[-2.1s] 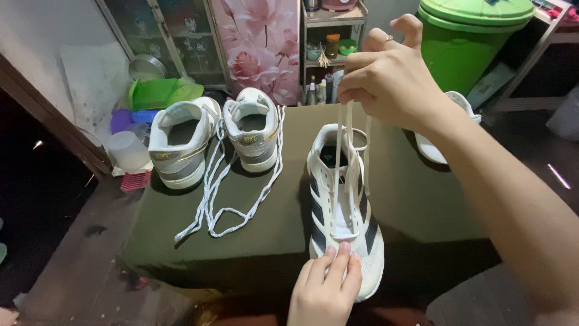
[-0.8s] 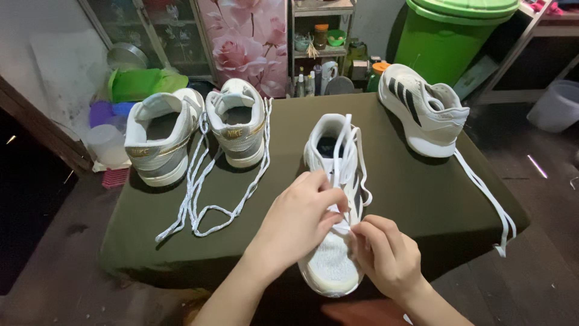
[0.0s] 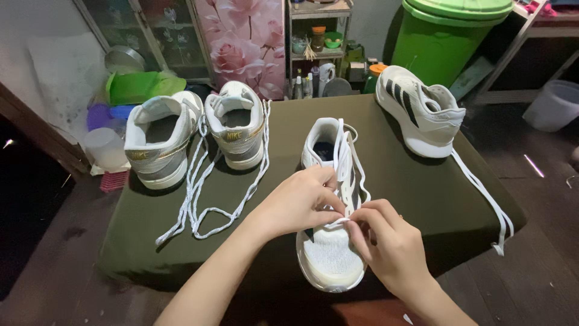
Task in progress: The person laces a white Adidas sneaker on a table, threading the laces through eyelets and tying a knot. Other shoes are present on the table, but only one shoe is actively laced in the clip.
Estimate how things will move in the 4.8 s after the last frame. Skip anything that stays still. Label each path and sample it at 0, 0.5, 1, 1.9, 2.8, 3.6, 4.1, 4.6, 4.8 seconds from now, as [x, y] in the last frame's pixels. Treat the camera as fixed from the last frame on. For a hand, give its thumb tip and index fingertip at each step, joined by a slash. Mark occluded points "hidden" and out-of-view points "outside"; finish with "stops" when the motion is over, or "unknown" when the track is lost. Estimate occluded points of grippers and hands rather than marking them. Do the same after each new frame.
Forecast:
flat white shoelace: [346, 177] [345, 177] [346, 176] [349, 176] [343, 175] [353, 178] [364, 189] [387, 185] [396, 188]
left hand: [336, 221]/[339, 215] [338, 220]/[333, 215] [341, 221]/[338, 213] [344, 216]/[337, 211] [316, 172]/[319, 168] [354, 129]/[341, 128] [370, 171]/[370, 175] [343, 263]/[344, 255] [328, 278]/[326, 272]
right hand: [347, 225]/[355, 218] [346, 226]/[357, 224] [348, 220]/[359, 222] [353, 219]/[355, 228] [357, 234]/[357, 221] [358, 231]/[356, 224] [367, 211]/[351, 198] [423, 85]/[402, 83] [458, 51]/[441, 58]

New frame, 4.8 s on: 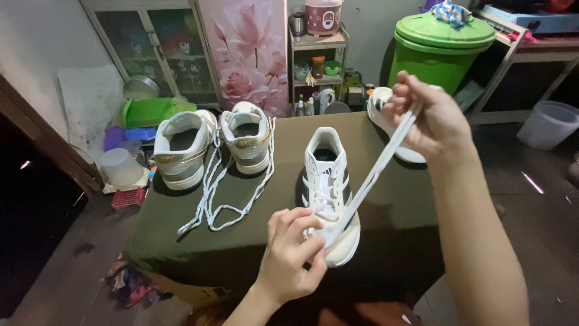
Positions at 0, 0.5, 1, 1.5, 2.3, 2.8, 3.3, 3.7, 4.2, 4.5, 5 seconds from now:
flat white shoelace: [373, 177] [347, 243] [339, 245] [339, 258] [335, 240] [344, 231] [364, 129] [331, 142] [329, 134] [331, 134] [326, 136]
left hand: [321, 252]/[319, 246] [329, 234]/[359, 236] [344, 235]/[356, 217] [333, 246]/[348, 240] [338, 260]/[338, 265] [342, 242]/[346, 252] [352, 176]/[361, 189] [333, 88]/[345, 103] [339, 47]/[348, 61] [334, 43]/[342, 54] [334, 47]/[339, 58]
right hand: [413, 74]/[401, 79] [335, 257]/[337, 275] [332, 280]/[335, 302] [348, 242]/[340, 230] [348, 226]/[335, 216] [352, 200]/[342, 205] unknown

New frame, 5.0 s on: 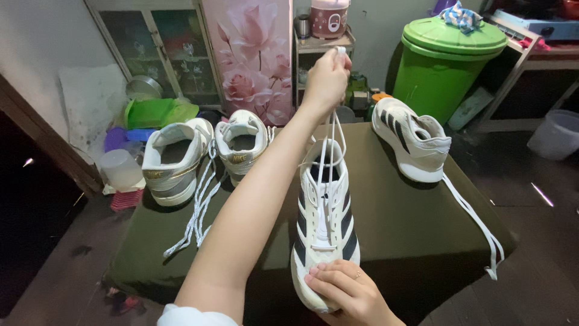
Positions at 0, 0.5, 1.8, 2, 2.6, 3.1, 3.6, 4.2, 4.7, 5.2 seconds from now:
white Adidas sneaker with black stripes: [325, 225] [323, 221] [322, 223] [325, 230] [326, 233] [324, 231] [325, 229] [334, 233] [347, 226] [354, 221]
flat white shoelace: [329, 152] [317, 165] [318, 179] [318, 179] [318, 179] [318, 179] [317, 175] [307, 184] [296, 192] [308, 192]
left hand: [341, 56]/[347, 68] [321, 100]/[320, 102] [319, 271]/[293, 216] [307, 278]/[295, 222] [320, 235]/[319, 228] [318, 239]/[331, 229] [319, 234]/[322, 222] [299, 215]/[311, 200] [260, 185]/[269, 168] [275, 192]/[283, 176]
right hand: [314, 297]/[309, 278] [324, 295]/[314, 273] [337, 285]/[343, 248] [332, 289]/[340, 262] [328, 292]/[338, 264] [329, 299]/[335, 264] [335, 293]/[336, 264] [367, 288]/[362, 264] [401, 277]/[401, 244] [374, 278]/[397, 246]

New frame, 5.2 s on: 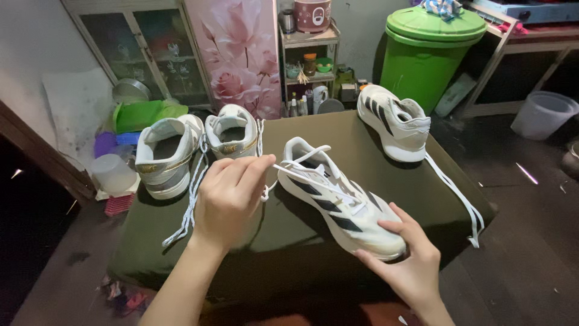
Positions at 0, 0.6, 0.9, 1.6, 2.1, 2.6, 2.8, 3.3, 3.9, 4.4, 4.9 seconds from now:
white Adidas sneaker with black stripes: [340, 201] [329, 211] [327, 206] [330, 197] [330, 197] [330, 197] [330, 197] [330, 197] [337, 194] [329, 189] [328, 200]
flat white shoelace: [294, 172] [286, 202] [281, 195] [328, 199] [341, 207] [372, 202] [381, 194] [396, 202] [387, 210] [369, 193] [361, 205]
left hand: [263, 175]/[270, 158] [257, 206]/[258, 191] [261, 208]/[261, 192] [322, 208]/[327, 182] [317, 222]/[324, 215] [313, 240]/[312, 246] [300, 230]/[304, 235] [387, 212]/[385, 199] [354, 200]/[336, 191] [336, 220]/[342, 200] [330, 224]/[336, 212]
right hand: [362, 253]/[381, 222] [381, 244]/[377, 208] [377, 234]/[374, 202] [331, 261]/[332, 225] [358, 202]/[355, 197] [436, 167]/[429, 167] [463, 157]/[457, 155] [407, 205]/[395, 183] [410, 199]/[400, 194] [388, 207]/[379, 194] [373, 225]/[373, 212]

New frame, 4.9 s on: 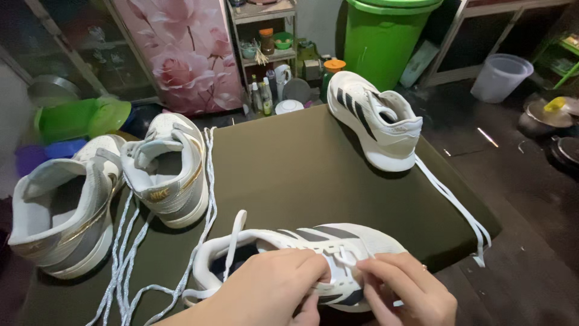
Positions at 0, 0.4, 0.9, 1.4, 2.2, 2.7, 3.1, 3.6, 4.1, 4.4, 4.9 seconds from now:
flat white shoelace: [349, 264] [359, 281] [351, 281] [351, 282] [347, 282] [343, 280] [342, 281] [344, 287] [346, 294] stops
left hand: [311, 299]/[317, 279] [328, 299]/[332, 280] [326, 303]/[331, 286] [326, 305]/[330, 286] [324, 302]/[325, 288] [323, 302]/[323, 289] [324, 301]/[324, 288] [326, 303]/[321, 290] [323, 308]/[320, 296] [323, 307]/[322, 292] [322, 308]/[322, 290]
right hand: [366, 276]/[365, 262] [384, 277]/[397, 252] [363, 287]/[368, 278] [362, 294]/[369, 293] [356, 294]/[364, 290] [348, 296]/[359, 291] [349, 295]/[355, 288] [358, 303]/[356, 292] [343, 278]/[329, 280] [342, 283]/[330, 289] [343, 282]/[334, 284]

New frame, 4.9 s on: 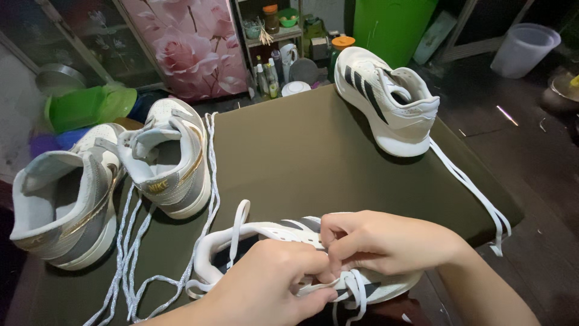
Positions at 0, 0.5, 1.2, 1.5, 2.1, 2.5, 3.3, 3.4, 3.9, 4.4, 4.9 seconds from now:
white Adidas sneaker with black stripes: [308, 260] [307, 260] [310, 264] [303, 263] [289, 274] [282, 264] stops
flat white shoelace: [353, 285] [348, 275] [346, 265] [322, 269] [298, 272] [277, 287] [325, 234] [319, 234] [279, 285] [305, 255] [336, 222]
left hand: [327, 301]/[327, 283] [325, 299]/[322, 284] [329, 295]/[316, 282] [282, 275]/[292, 271] [256, 277]/[264, 270] [266, 281]/[274, 265] [262, 285]/[263, 277] [263, 285]/[263, 276] [265, 285]/[268, 273] [261, 285]/[263, 275] [262, 286]/[262, 278]
right hand: [349, 274]/[339, 276] [341, 240]/[346, 245] [348, 208]/[345, 217] [361, 214]/[352, 223] [347, 238]/[335, 232] [298, 285]/[295, 273] [378, 171]/[380, 167] [370, 180]/[366, 165] [286, 288]/[289, 276] [337, 234]/[337, 228] [388, 162]/[389, 159]

